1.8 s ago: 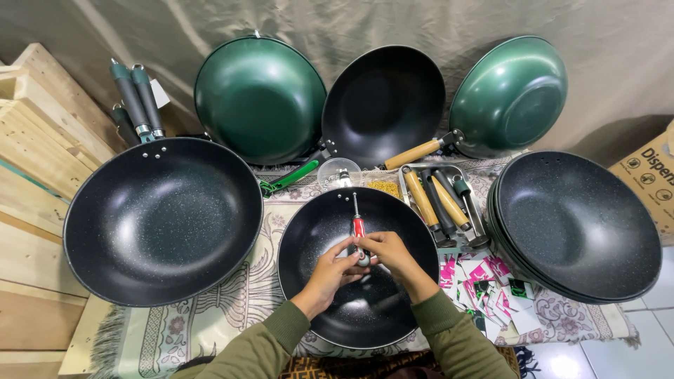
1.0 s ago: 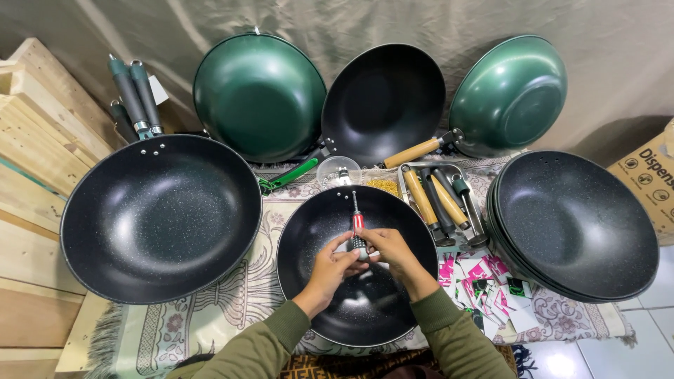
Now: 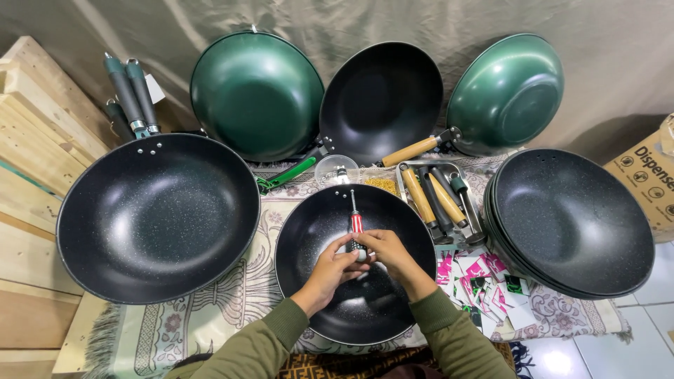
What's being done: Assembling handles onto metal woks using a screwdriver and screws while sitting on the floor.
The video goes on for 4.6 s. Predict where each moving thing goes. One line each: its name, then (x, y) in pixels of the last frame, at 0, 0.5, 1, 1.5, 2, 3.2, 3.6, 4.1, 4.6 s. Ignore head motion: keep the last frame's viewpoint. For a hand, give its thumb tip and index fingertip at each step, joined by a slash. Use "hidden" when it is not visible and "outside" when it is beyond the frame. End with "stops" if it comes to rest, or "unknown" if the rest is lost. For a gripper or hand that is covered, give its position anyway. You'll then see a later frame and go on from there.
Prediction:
red and white screwdriver: (356, 222) (356, 226) (428, 185) (430, 200) hidden (430, 205) stops
black speckled wok: (355, 265) (355, 265) (355, 265) (355, 265) (355, 265) (346, 267) (346, 268) (344, 270) (332, 271)
left hand: (356, 251)/(350, 234) (357, 253)/(349, 235) (424, 221)/(415, 191) (431, 229)/(428, 205) (432, 228)/(426, 200) (357, 207)/(339, 182) (366, 214)/(348, 185) (369, 216)/(352, 186) (380, 218)/(364, 193)
right hand: (352, 235)/(353, 240) (350, 244)/(356, 244) (414, 204)/(418, 200) (420, 218)/(425, 218) (425, 212)/(429, 213) (393, 212)/(399, 204) (402, 213)/(405, 218) (402, 217)/(397, 208) (398, 230)/(403, 229)

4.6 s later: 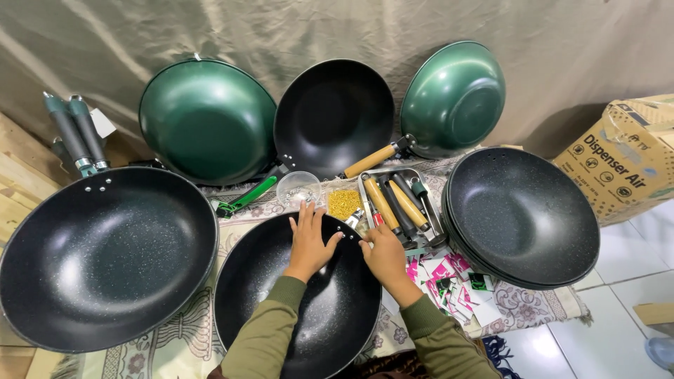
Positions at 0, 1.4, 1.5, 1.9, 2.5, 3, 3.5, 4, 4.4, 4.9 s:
dark grey handle grip: (406, 191) hidden hidden hidden (411, 163) (329, 229) (323, 234) (323, 216) (329, 225) (357, 226)
left hand: (342, 235)/(324, 211) (393, 207)/(386, 178) (394, 209)/(386, 179) (393, 210)/(386, 180) (378, 211)/(370, 185) (317, 220)/(325, 220) (306, 224)/(315, 224) (318, 228)/(305, 211) (332, 234)/(310, 209) (349, 239)/(332, 230)
right hand: (362, 244)/(368, 242) (390, 180)/(401, 176) (391, 180)/(403, 174) (389, 184)/(399, 182) (398, 170)/(409, 156) (321, 244)/(327, 226) (314, 250)/(326, 227) (352, 217)/(337, 208) (354, 215)/(334, 212) (368, 219)/(373, 204)

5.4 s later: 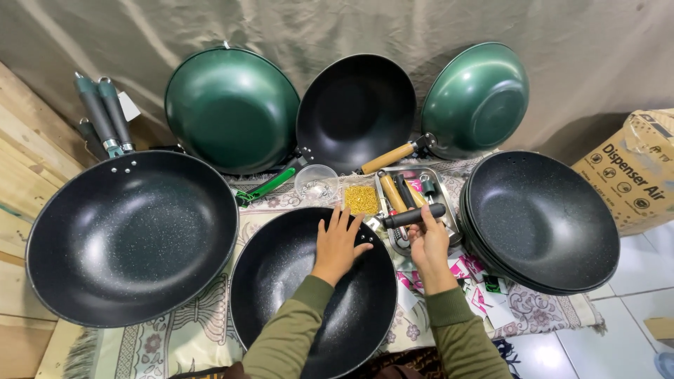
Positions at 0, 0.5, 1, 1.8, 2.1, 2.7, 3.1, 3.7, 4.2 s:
black speckled wok: (314, 293) (312, 323) (311, 329) stops
dark grey handle grip: (414, 216) (401, 213) (379, 208) (373, 211) (372, 211) (369, 212) (368, 210) stops
left hand: (372, 246)/(362, 214) (355, 257)/(337, 240) (362, 241)/(347, 236) (360, 240)/(349, 234) (359, 240)/(349, 235) (361, 240)/(348, 236) (362, 242)/(348, 236) (362, 239)/(348, 242) (360, 238)/(347, 242)
right hand: (429, 206)/(429, 215) (415, 201)/(417, 208) (386, 191)/(392, 195) (383, 194)/(382, 201) (381, 193)/(380, 201) (379, 195)/(377, 198) (369, 197)/(372, 197) (368, 200)/(369, 200) (364, 188)/(361, 202)

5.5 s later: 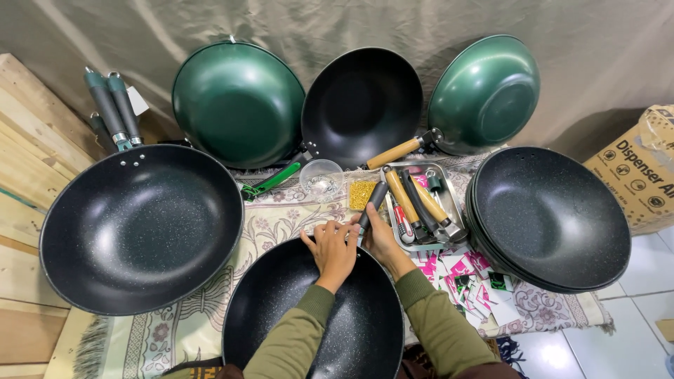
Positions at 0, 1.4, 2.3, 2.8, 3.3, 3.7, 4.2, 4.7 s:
dark grey handle grip: (373, 206) (381, 188) stops
green end cap with ring bolt: (434, 183) hidden (406, 153) (343, 193) (340, 204) (348, 210) (346, 211) (348, 216)
left hand: (357, 226)/(351, 233) (425, 177)/(421, 182) (405, 202)/(386, 174) (340, 214)/(341, 208) (330, 209)/(337, 218) (348, 222)/(346, 224) (350, 226)/(344, 222) (350, 225)/(344, 236)
right hand: (371, 202)/(354, 218) (426, 179)/(433, 175) (406, 163)/(411, 143) (350, 204)/(352, 175) (357, 197)/(357, 172) (367, 192)/(358, 191) (371, 195)/(356, 202) (358, 199)/(345, 187)

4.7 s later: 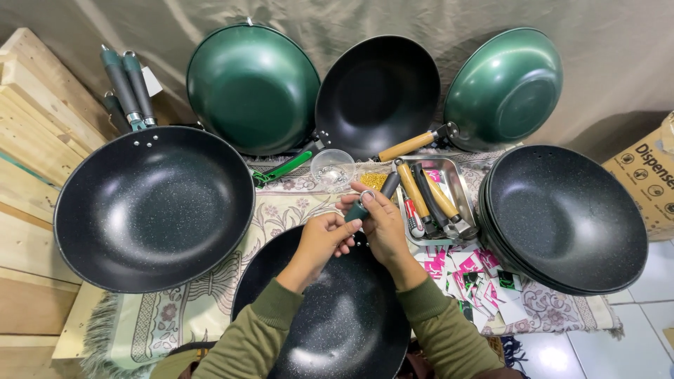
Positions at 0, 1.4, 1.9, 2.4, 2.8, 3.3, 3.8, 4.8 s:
dark grey handle grip: (389, 186) (385, 195) (383, 202) (383, 200) (382, 200) (382, 199) (383, 201) (389, 204)
green end cap with ring bolt: (356, 212) (440, 185) (461, 160) (447, 140) (413, 158) (397, 174) (399, 176) (408, 181)
left hand: (357, 220)/(351, 231) (389, 213)/(373, 193) (384, 220)/(369, 222) (383, 220)/(367, 223) (382, 220)/(367, 223) (382, 220)/(367, 224) (384, 223)/(368, 226) (387, 227)/(372, 227)
right hand: (367, 195)/(355, 182) (441, 180)/(460, 169) (460, 152)/(487, 144) (440, 136)/(467, 126) (410, 149)/(423, 139) (404, 161)/(403, 155) (409, 159)/(407, 153) (422, 162)/(409, 156)

